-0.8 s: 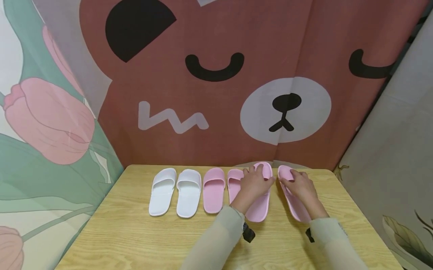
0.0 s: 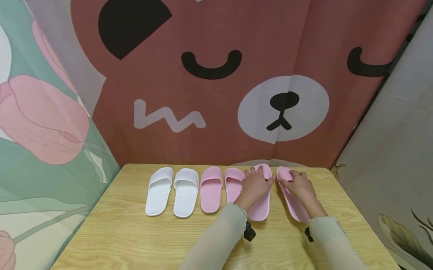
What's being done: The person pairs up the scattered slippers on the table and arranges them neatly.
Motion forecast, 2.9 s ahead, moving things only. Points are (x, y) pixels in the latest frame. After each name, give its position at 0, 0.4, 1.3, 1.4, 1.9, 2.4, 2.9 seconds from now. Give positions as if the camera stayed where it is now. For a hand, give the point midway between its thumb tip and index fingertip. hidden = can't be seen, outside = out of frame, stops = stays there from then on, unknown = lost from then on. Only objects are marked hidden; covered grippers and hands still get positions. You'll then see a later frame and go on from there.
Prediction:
left hand: (269, 172) (270, 172) (273, 176) (273, 177) (273, 181) stops

